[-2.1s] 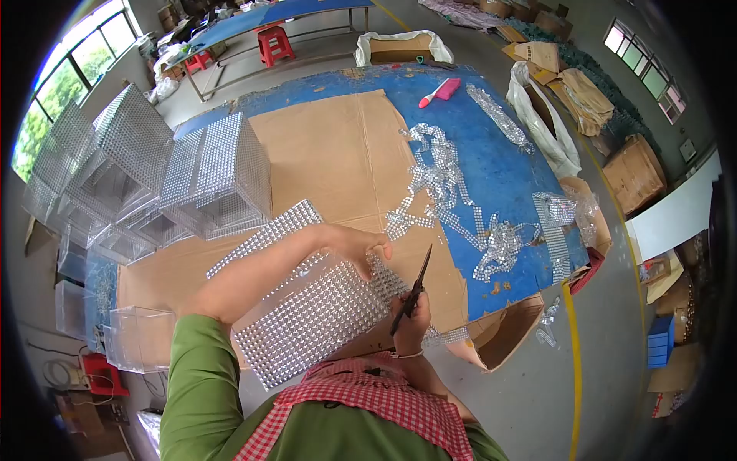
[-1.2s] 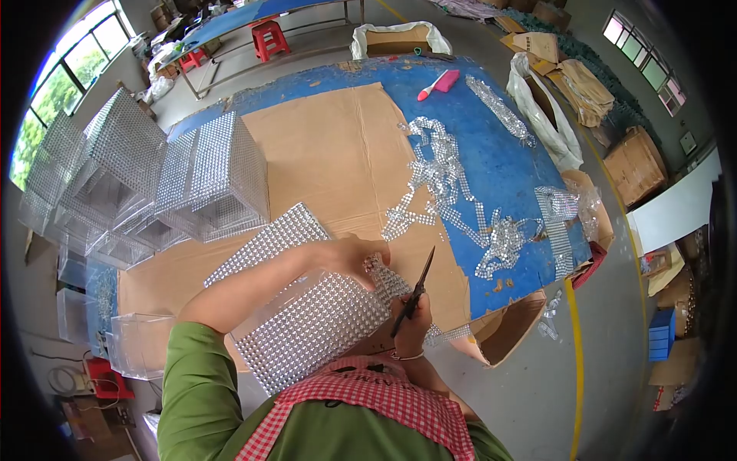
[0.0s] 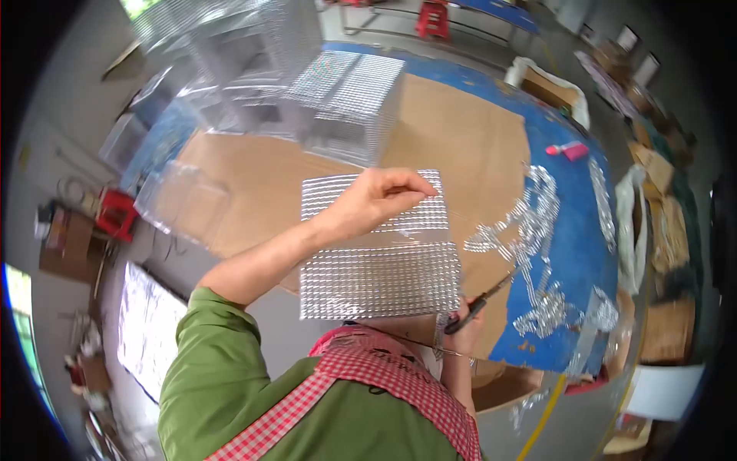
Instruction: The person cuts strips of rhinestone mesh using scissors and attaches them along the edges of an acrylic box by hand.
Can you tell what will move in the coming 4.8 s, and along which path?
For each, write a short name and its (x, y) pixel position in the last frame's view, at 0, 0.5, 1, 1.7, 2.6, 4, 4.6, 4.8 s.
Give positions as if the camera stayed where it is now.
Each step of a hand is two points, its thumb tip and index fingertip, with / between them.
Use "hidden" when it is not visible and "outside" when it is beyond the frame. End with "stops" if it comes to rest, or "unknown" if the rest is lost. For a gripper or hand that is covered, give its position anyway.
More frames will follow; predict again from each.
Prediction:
black scissors: (476, 304) (481, 308) (502, 313) (503, 317) (454, 347) (461, 340) (459, 339) (460, 333)
long rhinestone mesh strip: (444, 323) (441, 332) (463, 310) (475, 310) (476, 310) (481, 306) stops
left hand: (419, 199)/(430, 196) (293, 249)/(296, 235) (474, 273)/(454, 252) (469, 292)/(488, 290) (475, 287)/(489, 292) (480, 283)/(493, 286) stops
right hand: (458, 298)/(467, 301) (462, 302)/(470, 302) (481, 304)/(489, 306) (482, 312)/(500, 308) (441, 371)/(462, 359) (444, 372)/(475, 363) (444, 369)/(472, 363) (447, 362)/(475, 355)

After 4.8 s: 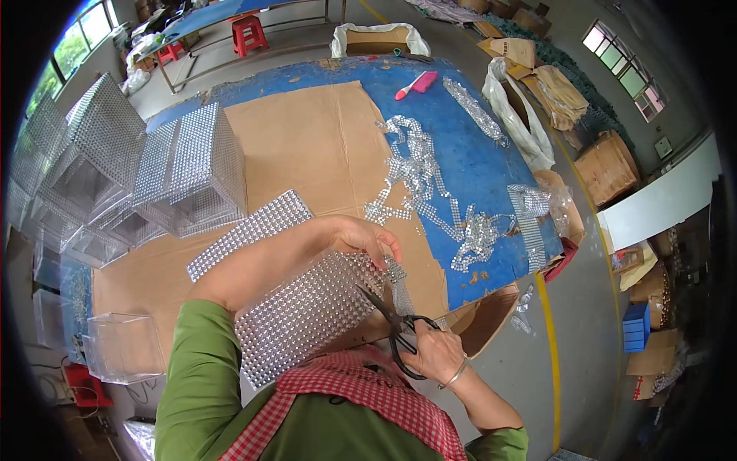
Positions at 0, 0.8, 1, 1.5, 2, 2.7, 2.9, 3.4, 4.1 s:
black scissors: (395, 323) (390, 313) (389, 311) (381, 301) (379, 301) (375, 293) (375, 292) (377, 294) (417, 304)
long rhinestone mesh strip: (397, 288) (385, 278) (387, 274) (383, 269) (382, 268) (376, 264) (376, 262) (378, 264) (389, 281)
left hand: (382, 269)/(397, 262) (373, 254)/(385, 247) (374, 248)/(385, 242) stops
right hand: (400, 354)/(422, 332) (393, 337)/(414, 324) (393, 337)/(415, 321) (383, 326)/(407, 308) (384, 328)/(405, 311) (377, 320)/(399, 302) (378, 318)/(399, 304) (378, 314)/(396, 303) (405, 312)/(411, 305)

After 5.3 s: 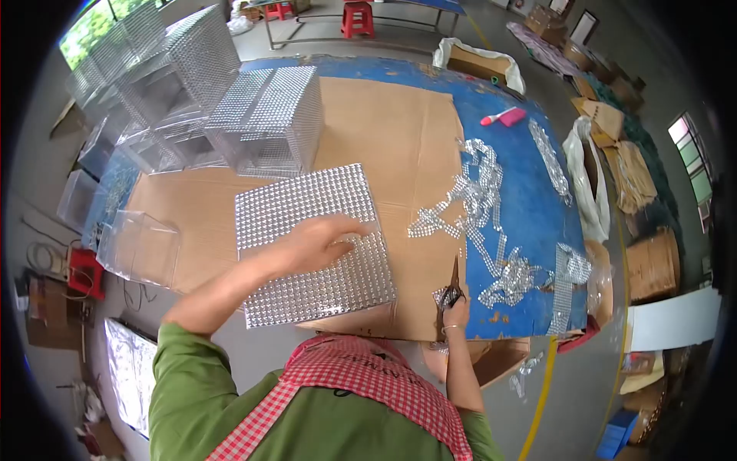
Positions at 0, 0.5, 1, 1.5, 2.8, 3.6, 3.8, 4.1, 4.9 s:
rhinestone-covered acrylic box: (316, 249) (316, 249) (316, 249) (316, 249) (319, 245) (324, 231) (329, 248) stops
long rhinestone mesh strip: (446, 302) (434, 310) hidden hidden (400, 367) stops
left hand: (352, 246)/(363, 232) (311, 292)/(311, 266) (281, 293)/(272, 265) (258, 294)/(226, 257) (285, 346)/(296, 333) (237, 227)/(252, 224) (249, 230)/(263, 230) (215, 252)/(229, 247) (311, 340)/(315, 314)
right hand: (447, 303)/(458, 301) (451, 290)/(458, 279) (337, 272)/(337, 249) (344, 271)/(348, 247) (350, 158)/(355, 165) (430, 268)/(424, 262) (427, 290)/(418, 289) (433, 292)/(424, 294) (405, 342)/(404, 333)

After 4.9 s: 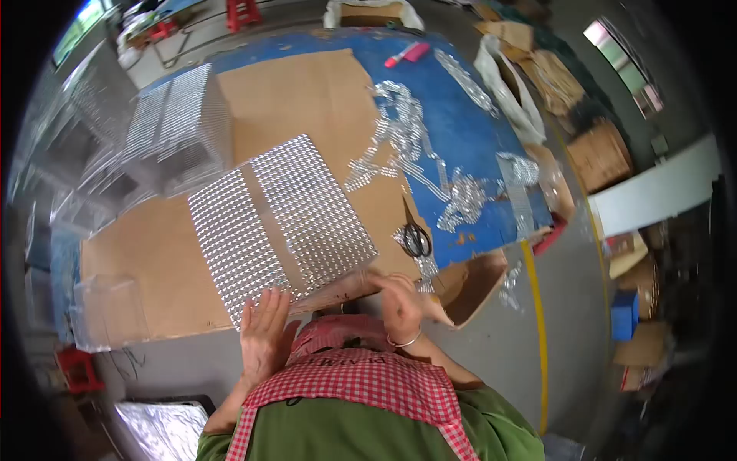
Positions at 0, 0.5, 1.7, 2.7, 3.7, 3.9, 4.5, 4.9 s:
black scissors: (412, 232) (412, 232) (431, 223) stops
long rhinestone mesh strip: (423, 260) (423, 260) (400, 277) (394, 345) (400, 339) (400, 330) (378, 354) (392, 328)
left hand: (292, 323)/(285, 294) (319, 328)/(328, 321) (387, 284)/(382, 280) (286, 385)/(288, 382) (385, 357)/(380, 342) (375, 353)/(367, 346) (380, 349)/(378, 345) (361, 352)/(355, 341)
right hand: (383, 287)/(378, 278) (395, 304)/(392, 306) (431, 237)/(437, 232) (427, 316)/(420, 309) (394, 335)/(390, 338) (415, 314)/(414, 319) (405, 359)/(392, 353) (413, 316)/(414, 316)

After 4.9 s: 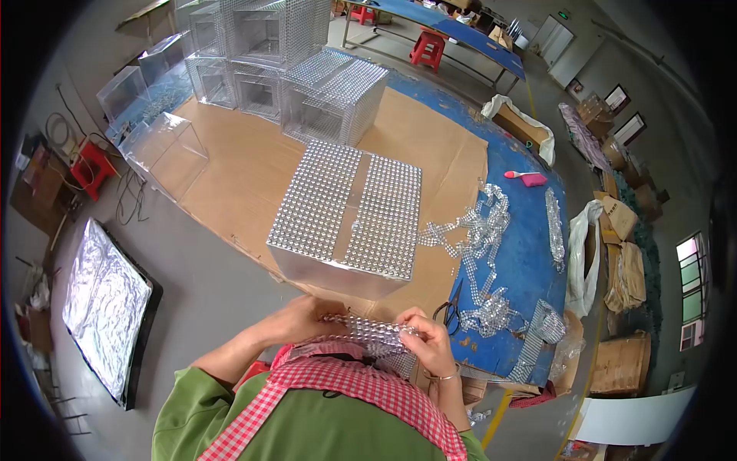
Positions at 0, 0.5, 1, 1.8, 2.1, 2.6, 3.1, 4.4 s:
long rhinestone mesh strip: (378, 334) (364, 347) (362, 341) (363, 340) (362, 339) (369, 336) (375, 341) (383, 305)
left hand: (343, 328)/(345, 319) (141, 457)/outside (118, 451)/(130, 440) outside outside outside (375, 339)/(390, 327) (350, 298)/(350, 298)
right hand: (402, 335)/(402, 336) (396, 361)/(400, 363) (393, 357)/(397, 359) (392, 351)/(392, 351) (393, 349)/(395, 351) (399, 343)/(401, 346) (404, 347)/(403, 344) (404, 308)/(414, 316)

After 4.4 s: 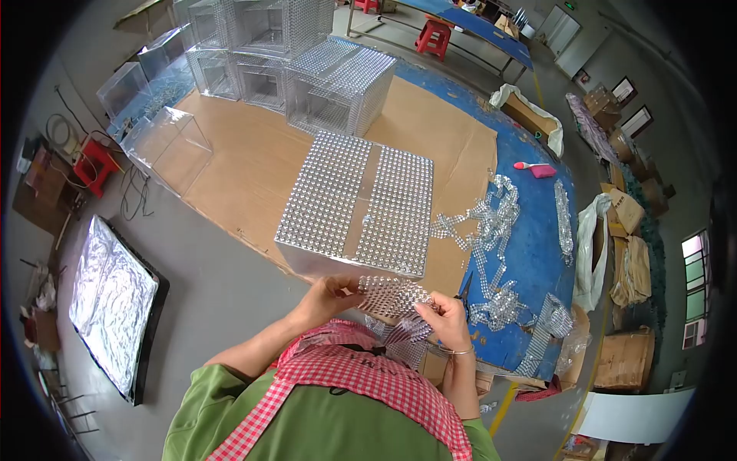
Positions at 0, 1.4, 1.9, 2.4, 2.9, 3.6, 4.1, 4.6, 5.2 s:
long rhinestone mesh strip: (395, 303) (404, 299) (406, 295) (410, 295) (397, 310) (380, 328) (389, 315) (401, 301) (406, 299)
left hand: (361, 296)/(361, 296) (349, 273)/(349, 272) (351, 273)/(351, 271) (350, 269)/(350, 269) (347, 273)/(346, 273) (378, 320)/(391, 299) (359, 306)/(362, 298) (354, 278)/(354, 281) (354, 275)/(351, 273)
right hand: (417, 305)/(426, 314) (423, 287)/(426, 288) (425, 283)/(428, 284) (428, 284)/(430, 284) (411, 312)/(414, 310) (403, 334)/(402, 331) (417, 322)/(416, 320) (422, 296)/(427, 298) (425, 289)/(429, 290)

